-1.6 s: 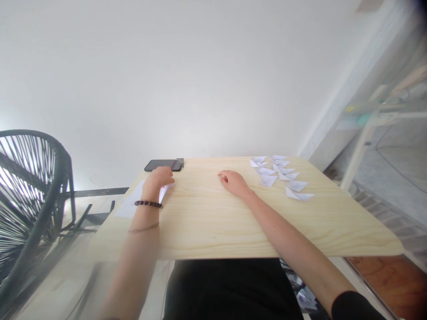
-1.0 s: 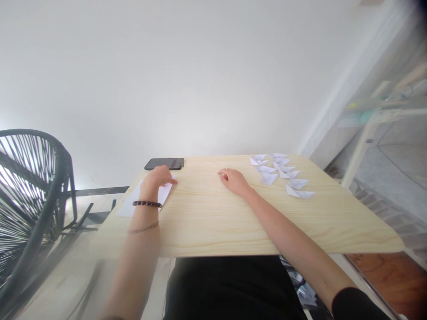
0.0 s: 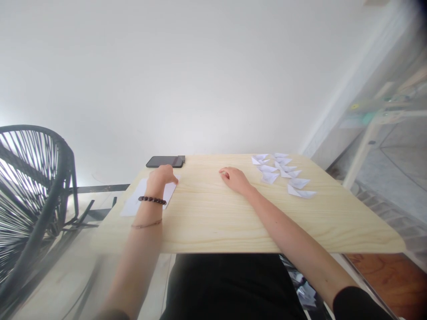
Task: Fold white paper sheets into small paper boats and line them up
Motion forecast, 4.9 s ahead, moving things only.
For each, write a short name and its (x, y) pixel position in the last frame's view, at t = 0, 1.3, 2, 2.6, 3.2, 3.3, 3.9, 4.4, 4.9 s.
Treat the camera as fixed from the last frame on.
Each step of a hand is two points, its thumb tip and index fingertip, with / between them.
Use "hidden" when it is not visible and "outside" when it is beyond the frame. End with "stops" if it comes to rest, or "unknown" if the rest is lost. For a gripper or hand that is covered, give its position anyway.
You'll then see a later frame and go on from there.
white paper sheet: (164, 189) (161, 185) (164, 180) (164, 186) (165, 187) (165, 187) (164, 180) (213, 173) (218, 169)
left hand: (177, 183)/(173, 176) (171, 174)/(166, 173) (178, 171)/(176, 170) (180, 184)/(184, 177) (181, 182)/(184, 178) (182, 182)/(184, 178) (182, 169)/(182, 169) (218, 174)/(216, 174) (209, 165)/(205, 159)
right hand: (223, 175)/(220, 173) (223, 175)/(220, 174) (223, 175)/(220, 174) (224, 175)/(220, 173) (224, 175)/(220, 173) (224, 175)/(220, 174) (224, 175)/(220, 173) (227, 166)/(222, 166) (227, 170)/(227, 164)

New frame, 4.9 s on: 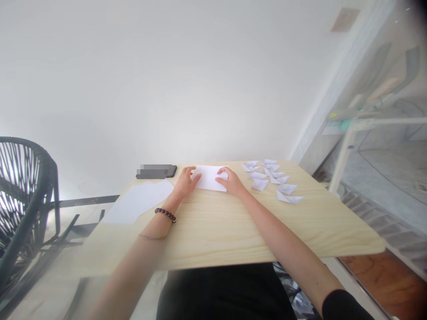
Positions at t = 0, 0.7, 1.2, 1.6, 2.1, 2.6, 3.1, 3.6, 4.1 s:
right hand: (218, 179)/(218, 172) (221, 172)/(220, 175) (224, 169)/(223, 173) (224, 169)/(222, 171) (222, 173)/(223, 178) stops

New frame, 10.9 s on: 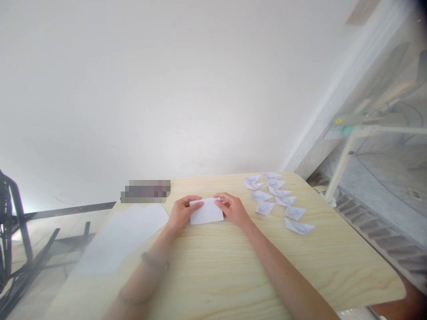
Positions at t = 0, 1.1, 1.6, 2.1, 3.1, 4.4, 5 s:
right hand: (218, 202)/(214, 198) (215, 203)/(213, 201) (214, 203)/(211, 201) (211, 203)/(208, 202) (211, 204)/(208, 203) (213, 206)/(209, 206) (218, 205)/(214, 206)

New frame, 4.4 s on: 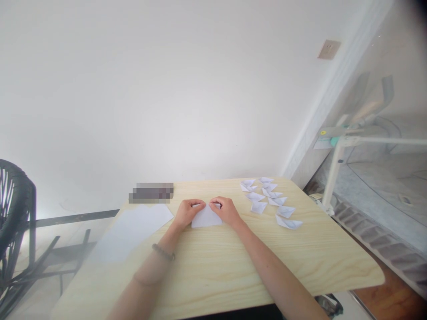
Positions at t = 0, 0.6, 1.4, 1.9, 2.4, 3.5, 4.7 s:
white paper sheet: (206, 216) (206, 215) (206, 214) (207, 218) (207, 219) (209, 216) (214, 211)
right hand: (212, 205)/(209, 206) (217, 204)/(214, 206) (219, 204)/(212, 202) (215, 207)/(212, 209) (214, 208)/(211, 209) (215, 205)/(213, 207) (220, 198)/(217, 200)

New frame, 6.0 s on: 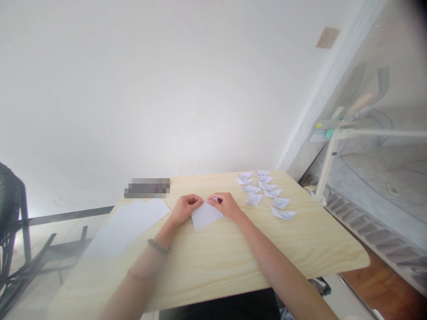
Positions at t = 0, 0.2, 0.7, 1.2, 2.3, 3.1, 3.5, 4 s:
white paper sheet: (206, 214) (206, 214) (209, 209) (211, 205) (208, 209) (205, 209) (204, 208) (202, 206)
right hand: (210, 201)/(207, 202) (209, 202)/(207, 203) (213, 196)/(210, 197) (216, 192)/(214, 193) (213, 195)/(211, 196) (215, 197)/(209, 195) (217, 197)/(209, 195) (218, 195)/(209, 191)

